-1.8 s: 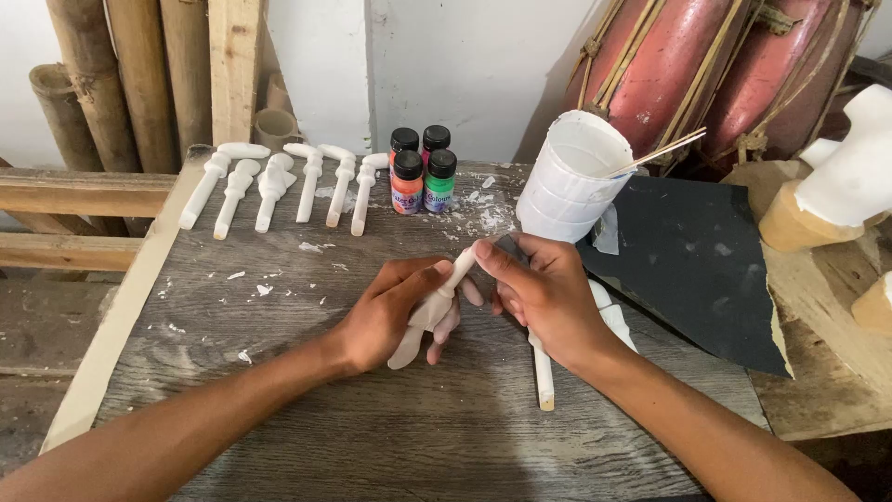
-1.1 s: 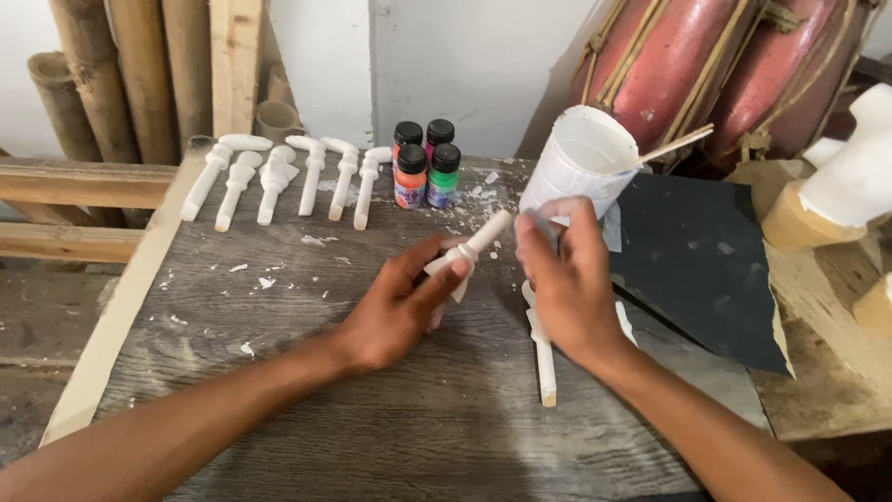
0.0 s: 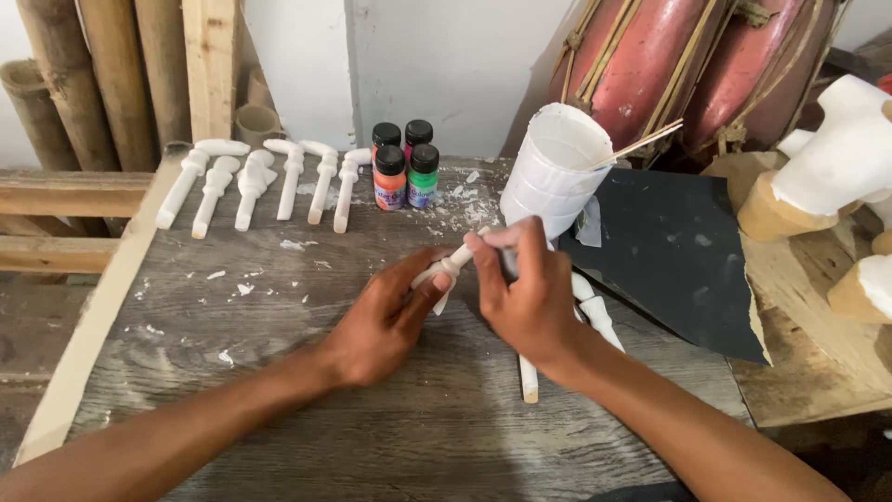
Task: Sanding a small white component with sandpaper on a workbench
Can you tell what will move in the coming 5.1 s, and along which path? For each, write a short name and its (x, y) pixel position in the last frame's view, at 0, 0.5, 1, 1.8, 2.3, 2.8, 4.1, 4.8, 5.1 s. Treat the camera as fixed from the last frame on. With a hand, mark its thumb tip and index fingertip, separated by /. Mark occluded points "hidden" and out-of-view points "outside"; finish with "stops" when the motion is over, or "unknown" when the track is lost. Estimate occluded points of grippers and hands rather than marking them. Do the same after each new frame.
white carved puppet arm piece: (446, 268) (448, 267) (447, 264) (449, 266) (447, 261) (447, 267) (444, 258) (441, 256) (432, 249)
small folded gray sandpaper piece: (509, 261) (519, 250) (483, 284) (498, 271) (499, 254) (504, 255) (524, 247) (530, 239) (516, 220)
left hand: (440, 276)/(462, 264) (441, 280)/(463, 264) (441, 276)/(461, 265) (444, 280)/(466, 268) (440, 278)/(455, 260) (447, 282)/(457, 262) (436, 271)/(456, 252) (435, 268)/(453, 252) (428, 260)/(449, 252)
right hand: (466, 242)/(486, 249) (484, 227)/(502, 236) (453, 264)/(471, 272) (462, 258)/(476, 261) (461, 239)/(482, 245) (463, 241)/(485, 249) (492, 234)/(484, 230) (505, 227)/(485, 214) (509, 219)/(504, 187)

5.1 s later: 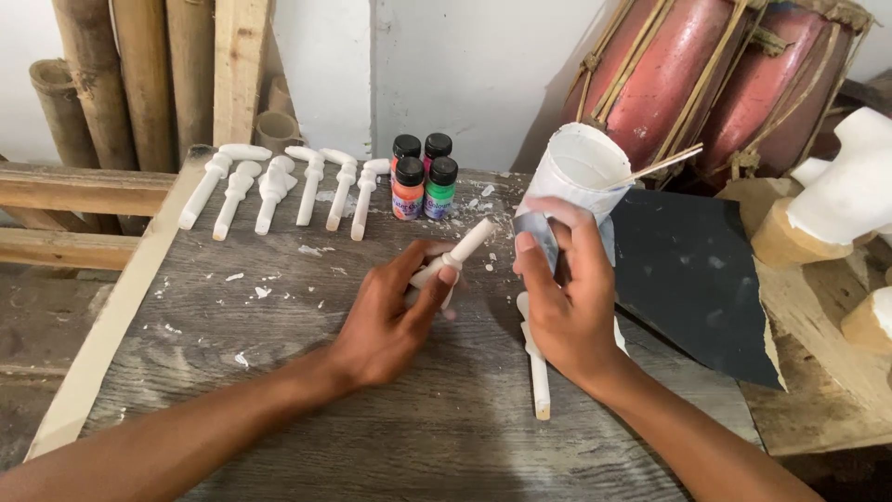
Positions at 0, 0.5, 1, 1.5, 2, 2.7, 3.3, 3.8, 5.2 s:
white carved puppet arm piece: (450, 261) (439, 254) (431, 263) (411, 243) (424, 254) (421, 255) (421, 256) (420, 255) (445, 275)
small folded gray sandpaper piece: (537, 236) (520, 255) (491, 282) (468, 270) (466, 263) (461, 280) (455, 272) (465, 278) (484, 255)
left hand: (447, 271)/(467, 264) (440, 257)/(453, 253) (466, 275)/(457, 271) (449, 251)/(443, 249) (460, 273)/(454, 260) (462, 272)/(452, 271) (456, 275)/(449, 274) (459, 265)/(451, 261) (450, 288)/(460, 282)
right hand: (529, 234)/(525, 203) (502, 250)/(492, 212) (472, 283)/(474, 262) (485, 274)/(482, 261) (477, 269)/(463, 257) (465, 287)/(464, 271) (460, 301)/(462, 294) (462, 285)/(474, 289) (492, 266)/(497, 277)

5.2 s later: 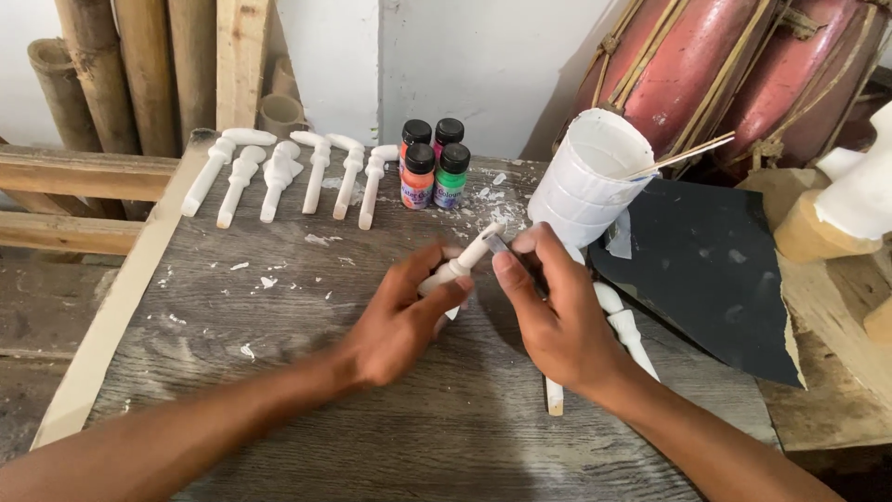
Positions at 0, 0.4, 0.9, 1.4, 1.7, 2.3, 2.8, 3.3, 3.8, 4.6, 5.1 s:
white carved puppet arm piece: (457, 268) (460, 270) (461, 280) (461, 282) (462, 280) (460, 287) (455, 279) stops
small folded gray sandpaper piece: (499, 248) (507, 245) (515, 245) (515, 250) (484, 271) (482, 282) (477, 274) (482, 259) (488, 258) (471, 276) (472, 276)
left hand: (462, 282)/(472, 275) (468, 282)/(475, 284) (468, 287)/(477, 292) (469, 293)/(474, 301) (474, 296)/(477, 299) (471, 310)/(471, 288) (467, 306)/(467, 282) (466, 305)/(466, 279) (457, 308)/(459, 285) (459, 297)/(456, 272) (458, 307)/(457, 279)
right hand: (507, 260)/(512, 271) (505, 260)/(513, 284) (508, 252)/(523, 280) (507, 253)/(515, 286) (476, 278)/(491, 307) (474, 284)/(494, 306) (478, 284)/(489, 298) (483, 275)/(499, 298) (492, 271)/(501, 290) (471, 291)/(479, 303) (479, 292)/(477, 298)

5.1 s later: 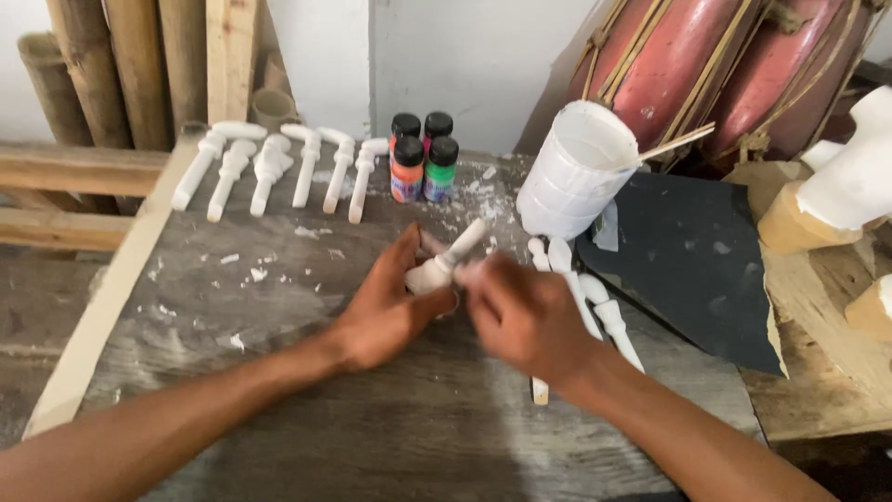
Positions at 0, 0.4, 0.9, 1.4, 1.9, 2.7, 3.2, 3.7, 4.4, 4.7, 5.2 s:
white carved puppet arm piece: (440, 265) (443, 262) (439, 262) (439, 256) (439, 250) (450, 247) stops
small folded gray sandpaper piece: (461, 265) (473, 243) (448, 261) (485, 231) (484, 242) (475, 236) (457, 249) (478, 229) (458, 246) (457, 246) (480, 225)
left hand: (448, 296)/(448, 269) (448, 288)/(448, 264) (448, 285)/(448, 262) (459, 270)/(446, 257) (455, 258)/(450, 248) (464, 257)/(469, 240) (458, 271)/(446, 247) stops
right hand: (468, 280)/(466, 287) (479, 257)/(485, 265) (466, 270)/(468, 277) (490, 239)/(489, 234) (478, 261)/(479, 251) (474, 246)/(475, 237) (462, 269)/(462, 262) (479, 250)/(482, 247) (468, 259)/(474, 253) (468, 262)/(474, 258) (487, 245)/(489, 242)

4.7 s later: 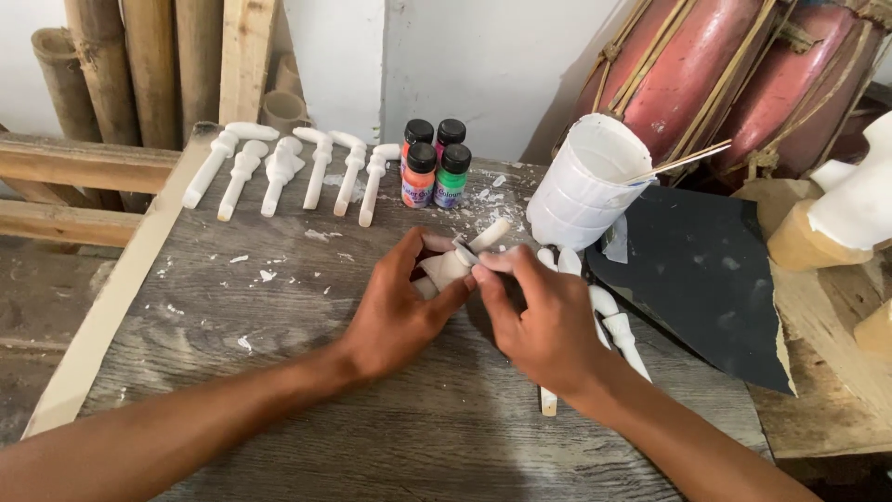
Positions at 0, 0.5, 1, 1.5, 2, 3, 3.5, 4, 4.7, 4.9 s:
small folded gray sandpaper piece: (470, 254) (493, 233) (488, 232) (465, 251) (488, 233) (492, 236) (469, 252) (493, 234) (490, 238) (470, 253)
right hand: (480, 270)/(486, 267) (499, 254)/(501, 250) (497, 246)/(503, 248) (474, 263)/(480, 261) (497, 247)/(508, 249) (505, 253)/(510, 251) (486, 271)/(494, 265) (510, 248)/(512, 265) (500, 254)/(508, 264) (487, 260)/(489, 272)

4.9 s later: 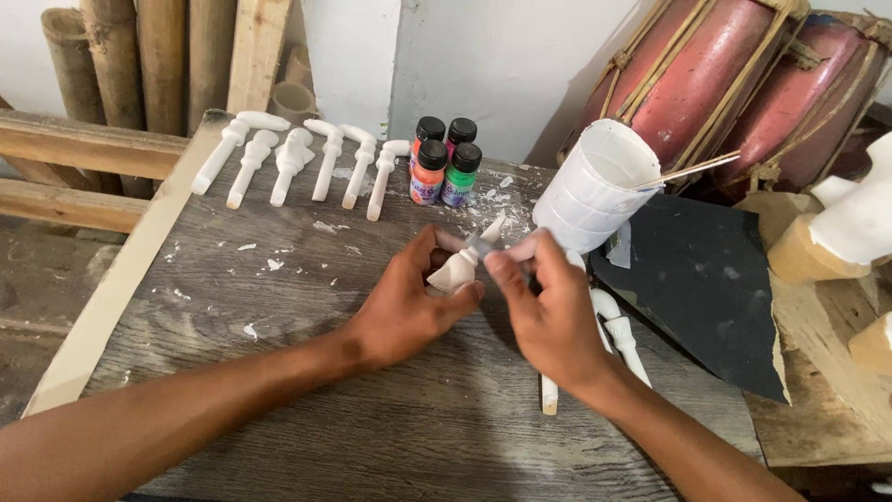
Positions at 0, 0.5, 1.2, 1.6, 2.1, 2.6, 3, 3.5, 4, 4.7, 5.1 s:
small folded gray sandpaper piece: (481, 248) (523, 244) (497, 253) (514, 241) (491, 255) (499, 242) (511, 245) (488, 261) (499, 249) (511, 246) (510, 243)
left hand: (483, 286)/(473, 255) (487, 283)/(478, 251) (484, 272)/(465, 247) (483, 270)/(462, 245) (476, 265)/(465, 247) (469, 259)/(473, 260) (462, 254)/(462, 278) (454, 241)/(453, 303) (444, 248)/(456, 287) (467, 264)/(466, 292) (483, 272)/(472, 265)
right hand: (498, 256)/(498, 269) (527, 252)/(534, 249) (497, 258)/(499, 255) (517, 245)/(522, 246) (494, 262)/(498, 262) (502, 255)/(506, 258) (513, 256)/(519, 262) (493, 272)/(496, 270) (495, 262)/(501, 265) (512, 254)/(521, 261) (511, 251)/(522, 257)

